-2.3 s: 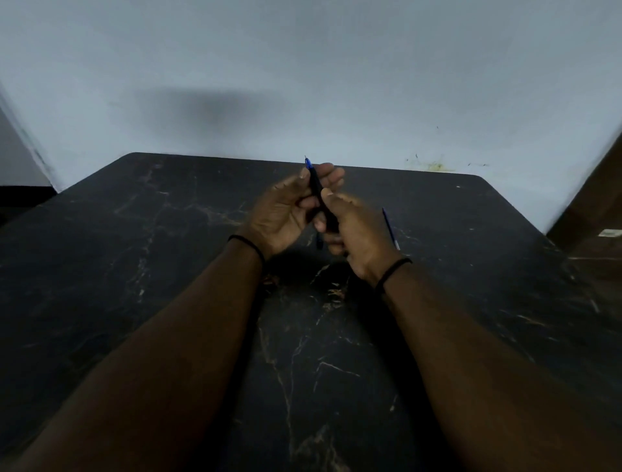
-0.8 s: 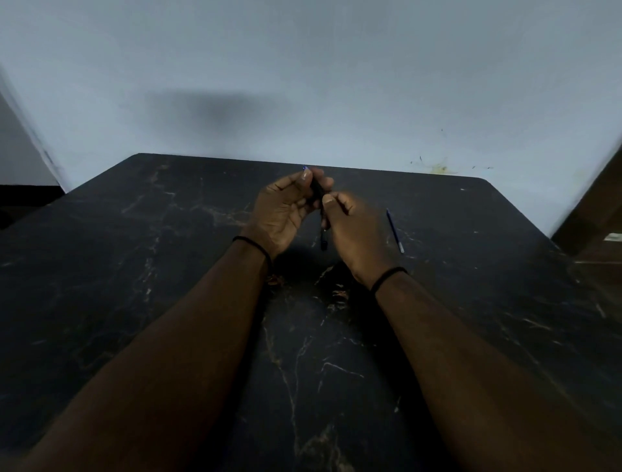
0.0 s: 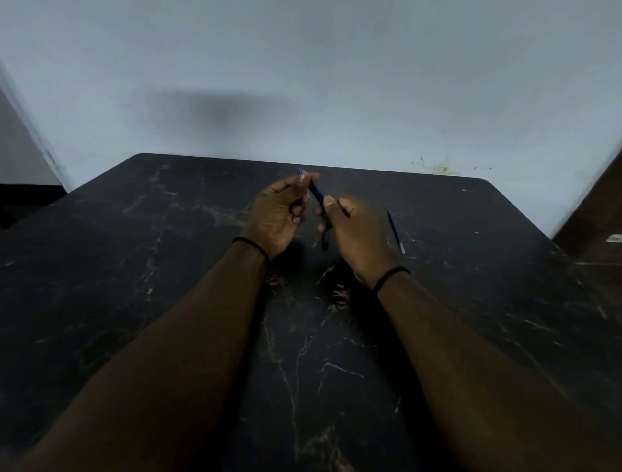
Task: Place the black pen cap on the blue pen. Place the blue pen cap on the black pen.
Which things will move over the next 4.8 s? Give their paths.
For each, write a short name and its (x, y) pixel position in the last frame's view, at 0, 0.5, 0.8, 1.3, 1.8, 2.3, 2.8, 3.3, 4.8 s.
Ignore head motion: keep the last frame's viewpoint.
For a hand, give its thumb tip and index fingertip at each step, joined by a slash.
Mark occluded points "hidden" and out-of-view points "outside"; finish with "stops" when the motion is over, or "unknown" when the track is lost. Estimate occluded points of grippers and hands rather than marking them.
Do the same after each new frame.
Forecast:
black pen barrel: (323, 202) (321, 202) (323, 201) (323, 202) (324, 203) (339, 215) (342, 213) (342, 212) (341, 191)
blue-tipped pen grip section: (308, 182) (308, 182) (310, 183) (311, 183) (310, 184) (304, 180) (291, 204) hidden hidden
blue ink refill: hidden hidden hidden hidden hidden (318, 198) (320, 193) (319, 192) (411, 178)
left hand: (306, 180)/(317, 181) (306, 180)/(316, 183) (308, 181)/(318, 184) (310, 182)/(319, 186) (308, 182)/(318, 186) (301, 175)/(309, 183) (297, 192)/(288, 213) (297, 210)/(265, 206) (343, 201)/(330, 211)
right hand: (329, 195)/(318, 215) (327, 202)/(319, 214) (318, 201)/(323, 208) (320, 198)/(318, 215) (317, 202)/(323, 206) (328, 207)/(328, 217) (334, 206)/(337, 213) (332, 207)/(336, 216) (416, 190)/(414, 201)

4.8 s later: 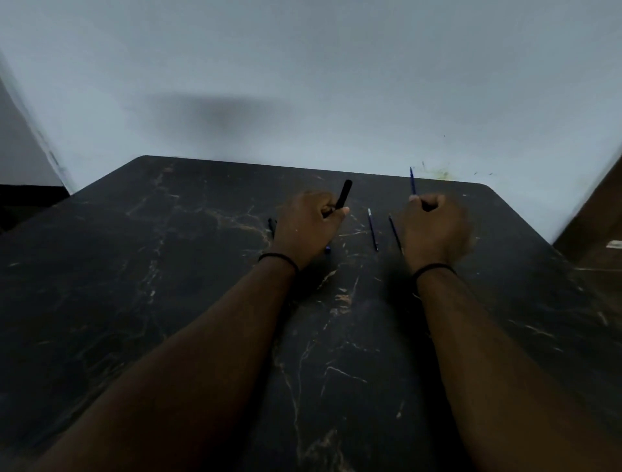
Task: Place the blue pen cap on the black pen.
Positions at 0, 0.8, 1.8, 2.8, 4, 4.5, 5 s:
black pen barrel: (343, 195) (342, 195) (340, 194) (328, 190) (339, 191) (361, 199) (360, 202)
blue ink refill: (412, 183) (395, 226) hidden hidden (415, 246) stops
blue ink refill: (372, 230) (372, 230) (364, 222) hidden (347, 168) (353, 170) (348, 174)
black pen cap: (271, 227) (271, 227) (271, 227) (271, 227) (271, 227) (274, 214) (278, 200)
left hand: (346, 205)/(332, 215) (344, 206)/(334, 215) (342, 205)/(332, 215) (329, 202)/(324, 214) (337, 199)/(335, 204) (276, 189)/(275, 201) (283, 217)/(266, 219)
right hand: (417, 195)/(415, 205) (402, 219)/(412, 228) (368, 226)/(382, 229) (350, 202)/(362, 203) (343, 188)/(345, 181) (352, 187)/(356, 190) (348, 191)/(353, 193)

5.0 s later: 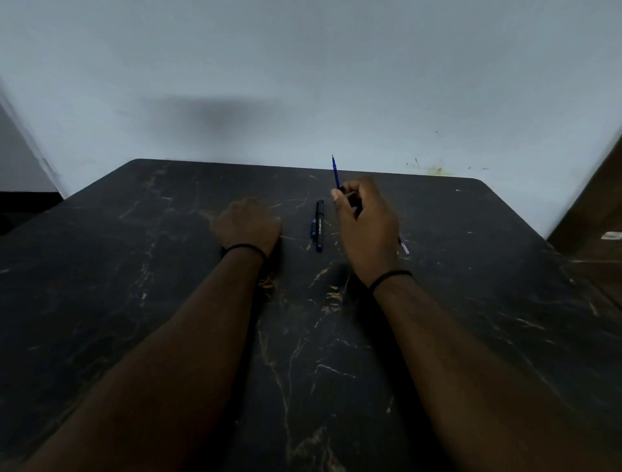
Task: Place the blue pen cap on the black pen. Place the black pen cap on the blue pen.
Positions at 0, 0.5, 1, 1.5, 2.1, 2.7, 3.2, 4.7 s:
black pen barrel: (350, 200) (344, 206) (345, 207) (347, 206) (346, 207) (333, 215) (335, 215) (329, 210)
blue-tipped pen grip section: (313, 230) (313, 230) (313, 230) (307, 230) (297, 191) (280, 181) (296, 183) (301, 190)
blue ink refill: (335, 172) (324, 180) (326, 183) (329, 182) (327, 182) (306, 198) (312, 200) hidden
black pen cap: (267, 199) (270, 186) hidden hidden hidden hidden hidden hidden
left hand: (274, 217)/(258, 219) (258, 175)/(270, 184) (277, 212)/(258, 208) (304, 218)/(277, 211) (297, 190)/(292, 202) (280, 177)/(288, 184) (294, 180)/(300, 186) (304, 190)/(305, 195)
right hand: (337, 189)/(342, 191) (329, 195)/(334, 199) (330, 195)/(334, 202) (332, 195)/(337, 200) (331, 196)/(337, 203) (320, 209)/(324, 213) (320, 209)/(326, 212) (321, 213)/(332, 205)

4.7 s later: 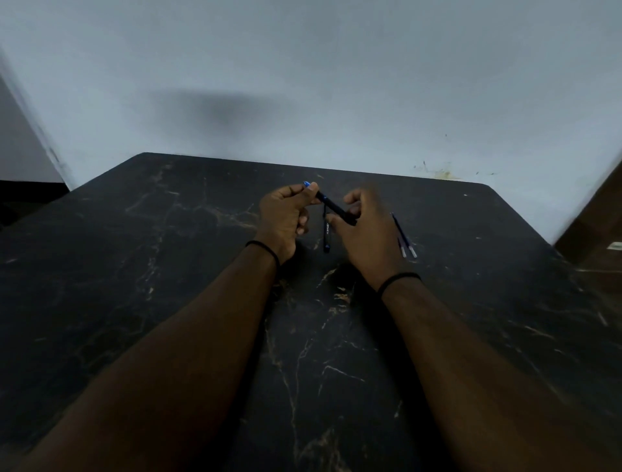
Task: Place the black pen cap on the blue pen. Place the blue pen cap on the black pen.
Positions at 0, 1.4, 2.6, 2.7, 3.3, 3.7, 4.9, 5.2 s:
black pen barrel: (338, 210) (332, 212) (332, 215) (328, 210) (339, 202) (343, 205) (327, 218) (328, 216)
blue-tipped pen grip section: (313, 190) (313, 192) (311, 189) (308, 188) (319, 181) (324, 185) (306, 206) hidden
black pen cap: hidden hidden hidden hidden hidden hidden (287, 193) (304, 199)
left hand: (313, 189)/(315, 195) (311, 193)/(315, 193) (313, 188)/(317, 191) (310, 188)/(314, 193) (286, 161)/(296, 178) (280, 217)/(267, 218) (280, 190)/(289, 188) (292, 186)/(301, 196)
right hand: (330, 213)/(342, 205) (338, 210)/(339, 230) (336, 206)/(323, 222) (328, 210)/(326, 223) (337, 205)/(332, 207) (341, 208)/(338, 217) (328, 219)/(326, 228) (327, 218)/(327, 225)

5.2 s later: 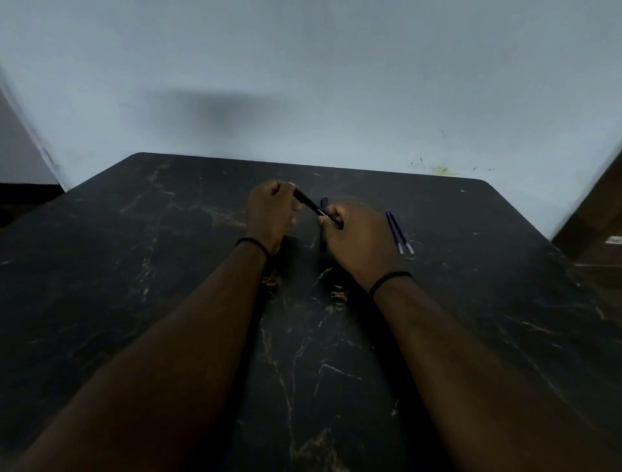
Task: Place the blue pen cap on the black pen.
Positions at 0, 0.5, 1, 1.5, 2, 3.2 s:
black pen barrel: (325, 214) (320, 216) (346, 208) (344, 214) (343, 217) (331, 224)
black pen cap: (300, 197) (300, 201) (328, 191) (337, 207) (343, 207) (330, 206)
left hand: (288, 184)/(297, 194) (289, 183)/(299, 199) (290, 184)/(300, 200) (302, 193)/(307, 205) (303, 192)/(307, 201) (304, 194)/(309, 210)
right hand: (323, 215)/(324, 223) (318, 215)/(323, 225) (346, 208)/(351, 225) (349, 212)/(354, 221) (351, 213)/(354, 220) (338, 218)/(344, 235)

